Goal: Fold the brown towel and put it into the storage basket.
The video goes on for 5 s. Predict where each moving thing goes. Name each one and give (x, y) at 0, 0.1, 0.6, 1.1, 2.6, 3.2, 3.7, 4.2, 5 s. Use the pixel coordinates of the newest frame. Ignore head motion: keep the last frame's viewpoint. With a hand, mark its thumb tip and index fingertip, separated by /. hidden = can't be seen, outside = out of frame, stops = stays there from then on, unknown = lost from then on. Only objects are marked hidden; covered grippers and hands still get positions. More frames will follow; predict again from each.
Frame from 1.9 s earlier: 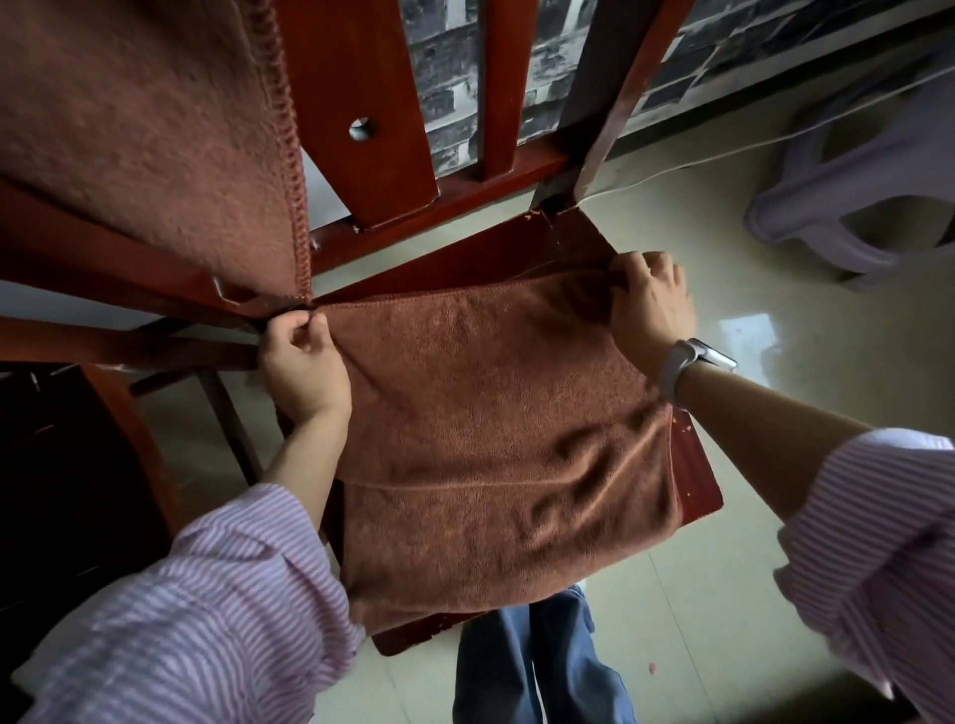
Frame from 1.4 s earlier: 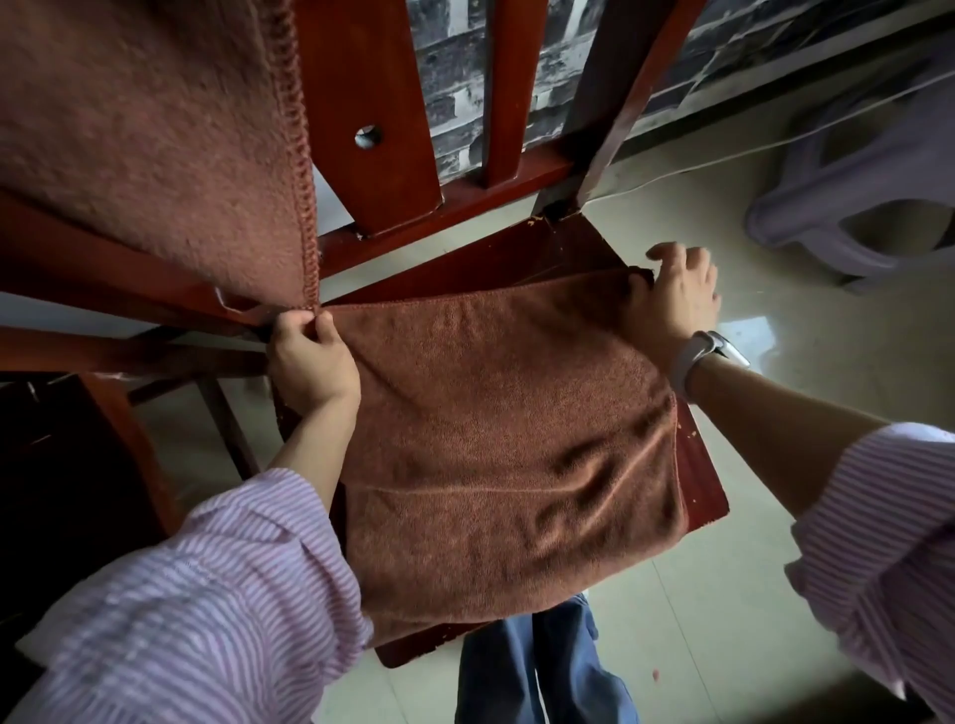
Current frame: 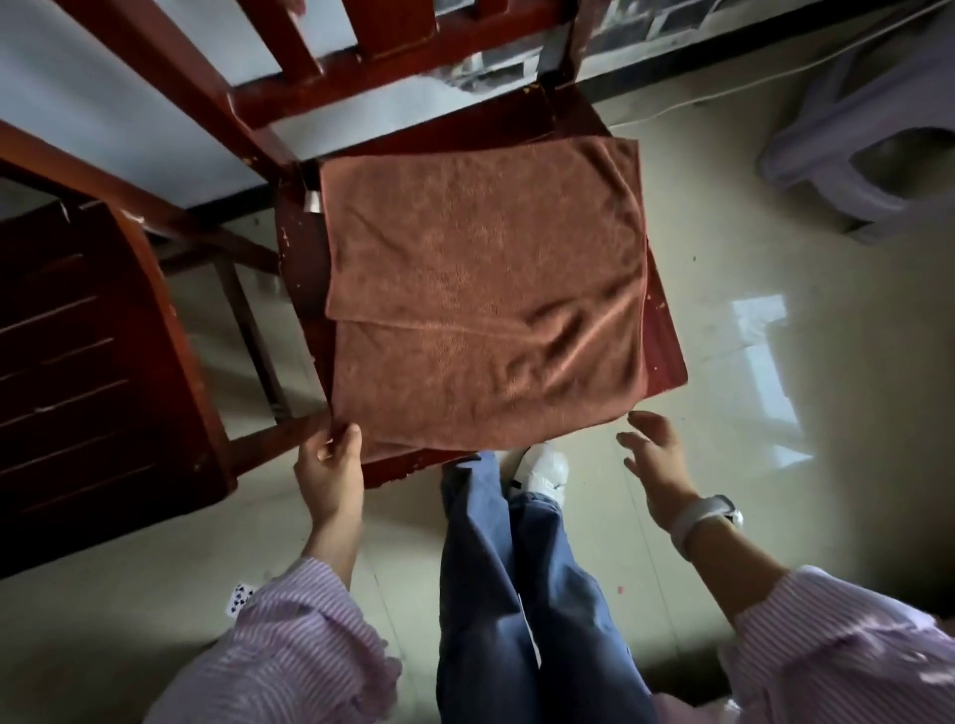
brown towel: (485, 293) (487, 294) (486, 302) (491, 327) (473, 280) (468, 283) (459, 308) (457, 309) (524, 257)
left hand: (355, 426)/(341, 427) (351, 419)/(349, 422) (348, 444)/(349, 449) (352, 488)/(340, 482) (287, 242)/(305, 256) (334, 367)/(336, 366) (328, 363)/(319, 363) (324, 382)/(320, 374) (500, 326)/(508, 309)
right hand: (620, 438)/(623, 415) (613, 432)/(622, 419) (630, 436)/(623, 443) (665, 436)/(662, 458) (642, 198)/(638, 200) (627, 319)/(631, 327) (659, 326)/(662, 321) (604, 383)/(580, 355) (653, 226)/(673, 220)

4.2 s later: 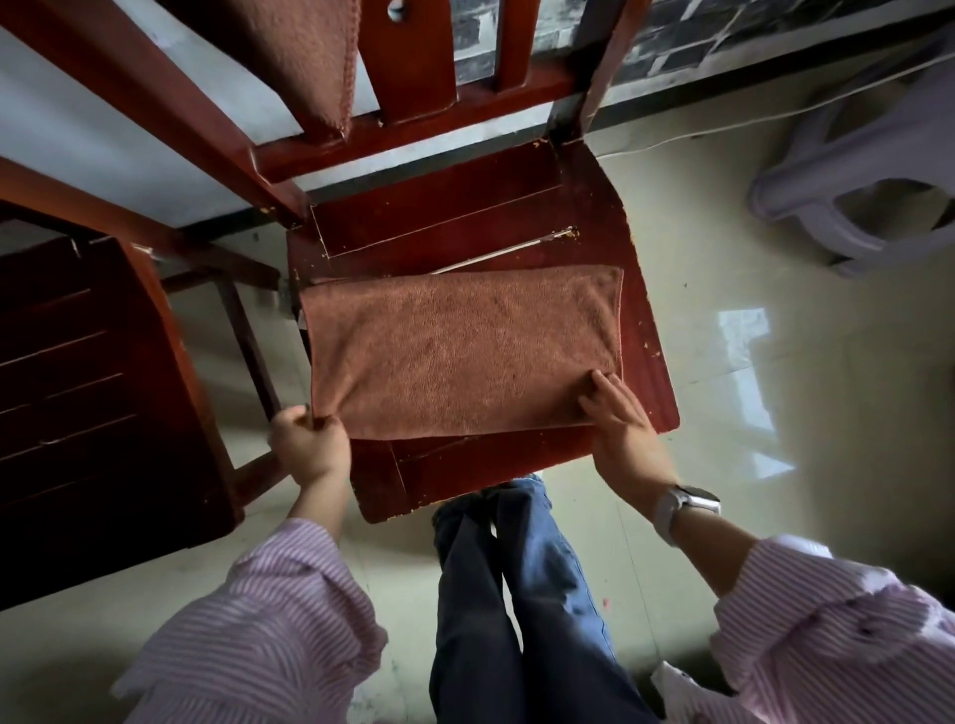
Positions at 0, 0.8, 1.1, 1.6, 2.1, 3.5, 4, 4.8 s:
brown towel: (464, 352) (535, 315) (477, 330) (452, 343) (459, 342) (500, 344) (537, 356) hidden
left hand: (333, 421)/(330, 412) (507, 376)/(514, 357) (401, 316)/(443, 325) (402, 378)/(389, 366) (424, 389)/(379, 339) (461, 324)/(433, 312) (467, 325)/(442, 304) outside
right hand: (602, 427)/(580, 398) (656, 299)/(675, 296) (493, 368)/(474, 347) (497, 344)/(479, 299) (496, 365)/(490, 323) (563, 339)/(589, 332) (592, 357)/(610, 345) outside

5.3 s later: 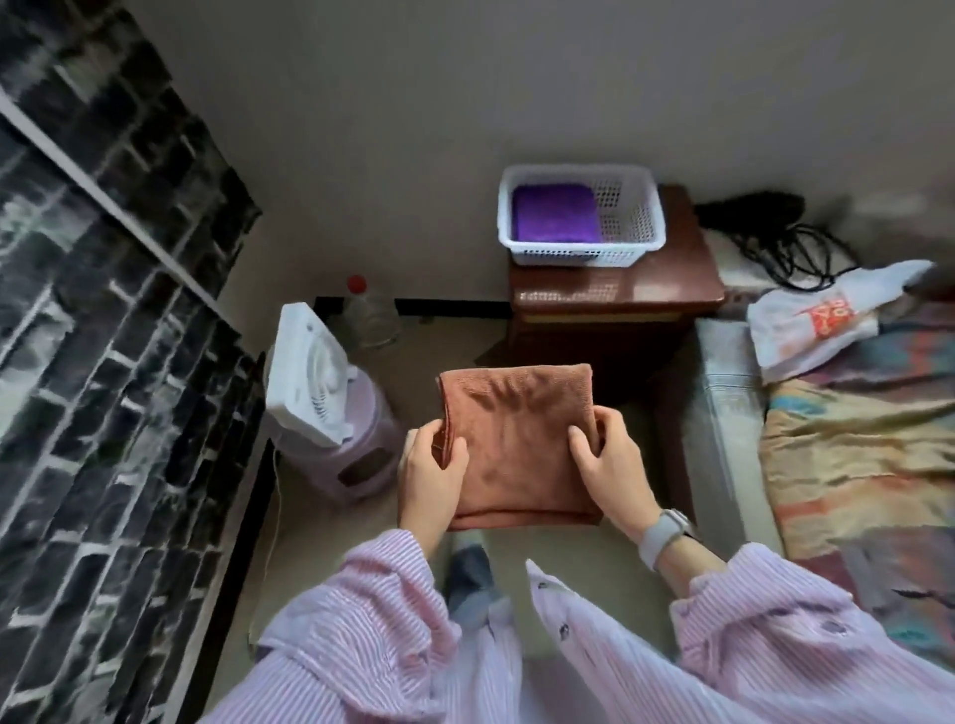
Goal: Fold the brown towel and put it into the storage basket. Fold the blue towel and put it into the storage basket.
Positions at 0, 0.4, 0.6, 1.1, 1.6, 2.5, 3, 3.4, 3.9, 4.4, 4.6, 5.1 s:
brown towel: (521, 445) (537, 250) (560, 203) (564, 187) (565, 193) (555, 167) hidden hidden hidden hidden hidden hidden
left hand: (457, 443)/(439, 424) (492, 248)/(485, 240) (516, 208)/(512, 204) (522, 199)/(512, 196) (557, 201)/(543, 188) (336, 347)/(303, 350) outside outside unknown
right hand: (569, 430)/(576, 413) (582, 242)/(590, 236) (604, 195)/(606, 188) (595, 196)/(595, 198) (575, 207)/(572, 196) (381, 295)/(362, 302) outside outside outside outside unknown

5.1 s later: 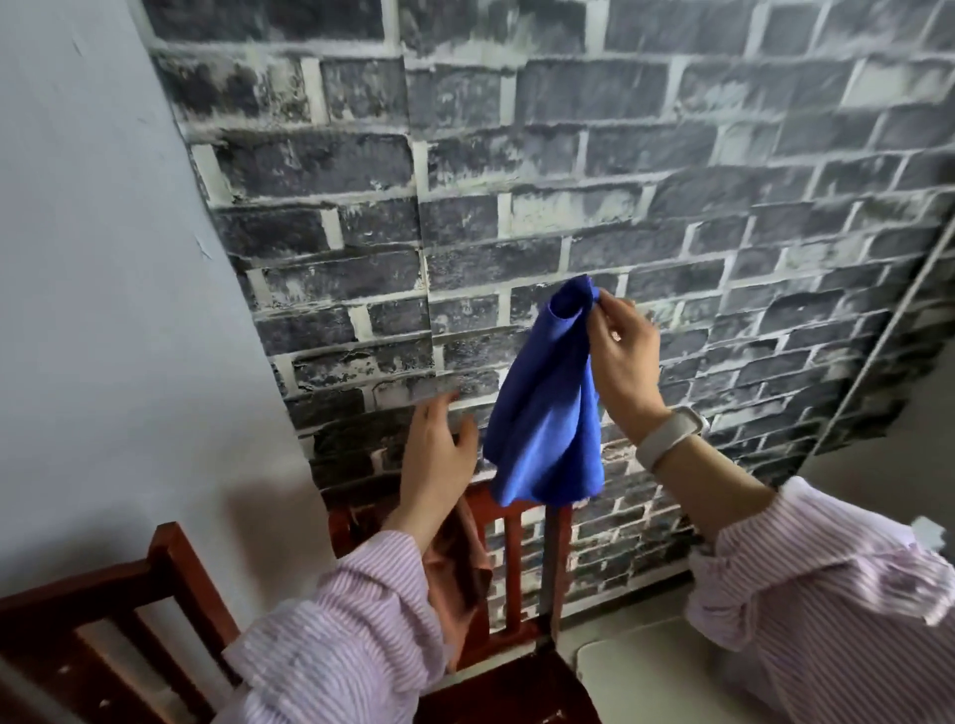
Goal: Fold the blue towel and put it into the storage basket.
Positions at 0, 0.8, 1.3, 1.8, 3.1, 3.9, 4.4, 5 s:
blue towel: (548, 406) outside (705, 713) outside outside (504, 713) outside outside
left hand: (470, 414)/(461, 392) (690, 607)/(696, 612) (640, 634)/(624, 642) (614, 625)/(619, 644) outside outside/(372, 710) outside outside
right hand: (590, 303)/(576, 295) (763, 621)/(759, 623) (711, 649)/(686, 641) outside/(612, 683) (666, 718)/outside (641, 660)/(642, 679) outside outside

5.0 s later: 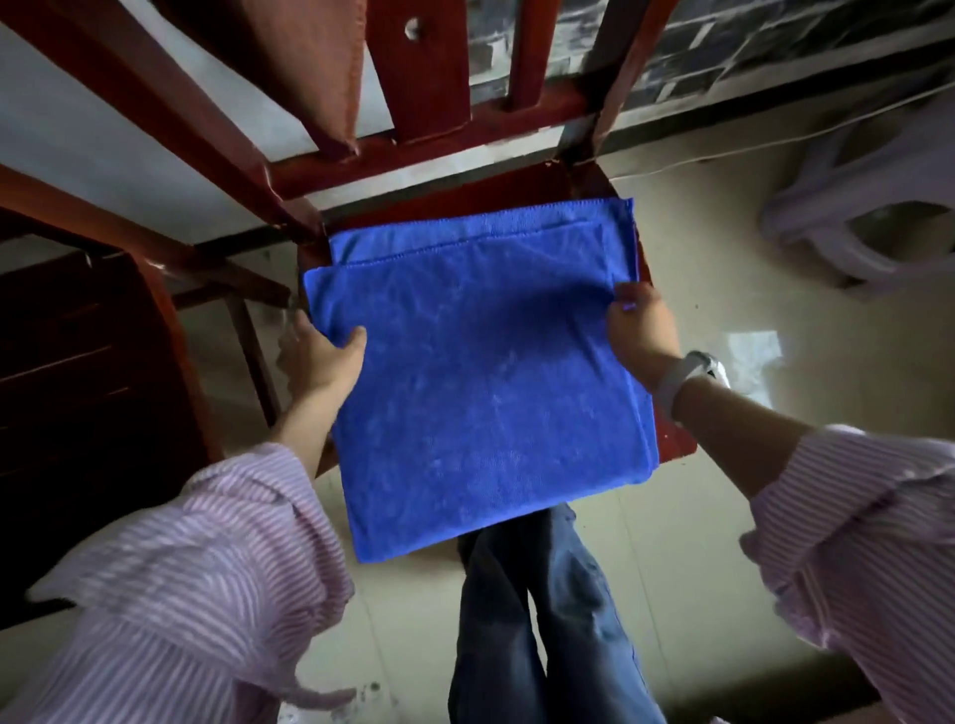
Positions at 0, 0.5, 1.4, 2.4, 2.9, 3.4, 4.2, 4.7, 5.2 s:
blue towel: (485, 381) (488, 373) (501, 365) (505, 390) (506, 389) (506, 386) (508, 390) (507, 399) (553, 407)
left hand: (362, 322)/(310, 311) (339, 281)/(328, 280) (305, 242)/(304, 241) (341, 323)/(335, 324) (357, 293)/(360, 279) (362, 332)/(364, 325) (369, 345)/(372, 344) (334, 345)/(328, 334) (173, 326)/(158, 324)
right hand: (616, 306)/(607, 294) (604, 219)/(602, 221) (665, 203)/(650, 204) (655, 273)/(648, 277) (632, 242)/(632, 235) (624, 247)/(616, 233) (626, 261)/(631, 256) (695, 258)/(703, 261) (933, 221)/outside

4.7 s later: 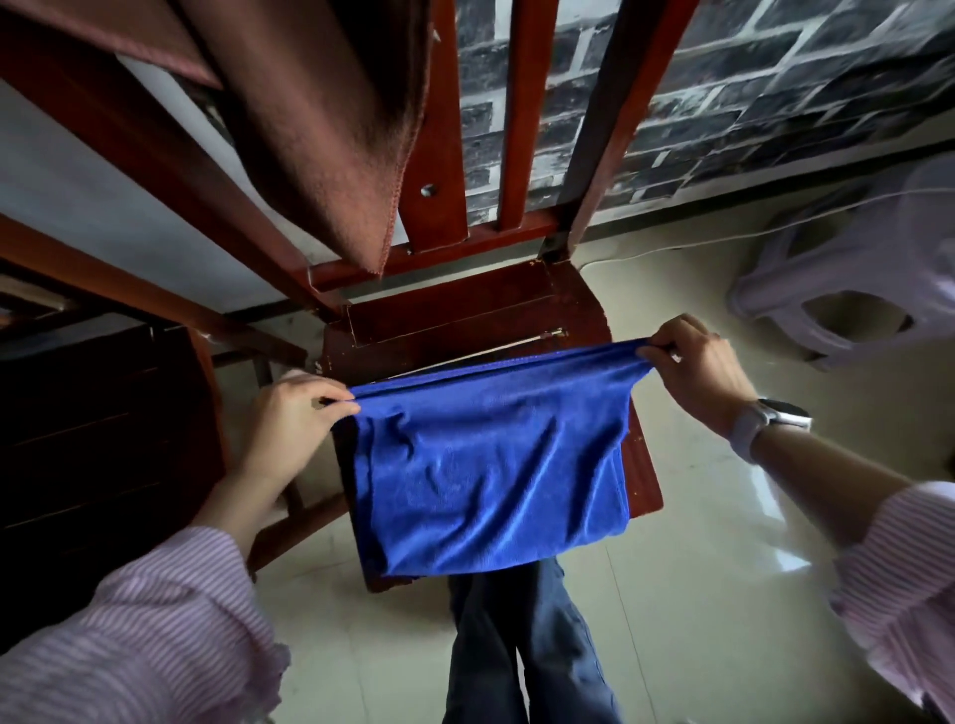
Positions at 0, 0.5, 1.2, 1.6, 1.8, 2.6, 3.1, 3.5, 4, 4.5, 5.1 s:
blue towel: (492, 455) (514, 460) (548, 348) (499, 364) (472, 308) (494, 455) (486, 419) stops
left hand: (353, 407)/(348, 398) (260, 399)/(253, 398) (162, 377)/(157, 321) (116, 297)/(134, 276) (62, 338)/(88, 315) (347, 543)/(353, 524) (338, 393)/(343, 379) (347, 376)/(355, 380) (352, 367)/(360, 368) (371, 379)/(369, 356) (392, 360)/(392, 361)
right hand: (643, 344)/(650, 346) (765, 339)/(796, 346) (945, 238)/(932, 187) (805, 170)/(786, 171) (820, 190)/(811, 191) (666, 480)/(657, 477) (612, 334)/(609, 333) (597, 335)/(602, 311) (516, 433)/(498, 388) (517, 376)/(501, 347) (528, 336)/(528, 326)

